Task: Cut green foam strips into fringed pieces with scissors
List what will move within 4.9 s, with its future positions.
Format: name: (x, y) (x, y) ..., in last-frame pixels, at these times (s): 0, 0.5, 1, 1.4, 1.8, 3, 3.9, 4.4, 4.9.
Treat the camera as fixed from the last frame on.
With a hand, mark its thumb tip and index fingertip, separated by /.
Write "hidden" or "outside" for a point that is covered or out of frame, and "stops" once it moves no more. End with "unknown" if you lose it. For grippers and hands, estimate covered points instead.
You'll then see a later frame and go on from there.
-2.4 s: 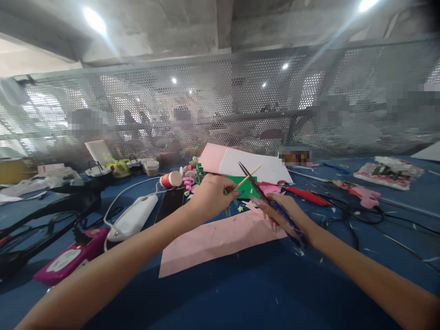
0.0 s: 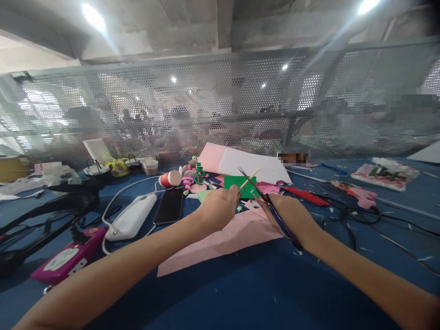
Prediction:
blue-handled scissors: (267, 202) (265, 200) (265, 201) (265, 201) (265, 202) (278, 192) (261, 205) (260, 205) (266, 200)
green-wrapped wooden sticks: (239, 192) (236, 196) (235, 196) (235, 196) (234, 195) (230, 199) stops
left hand: (235, 199)/(234, 197) (233, 205)/(234, 208) unknown
right hand: (260, 201)/(268, 207) (272, 199)/(273, 200) (267, 201)/(269, 206) (261, 201)/(267, 209) (259, 203)/(265, 212) (266, 191)/(274, 202) (257, 209)/(266, 207) (257, 210)/(264, 207) (261, 203)/(267, 203)

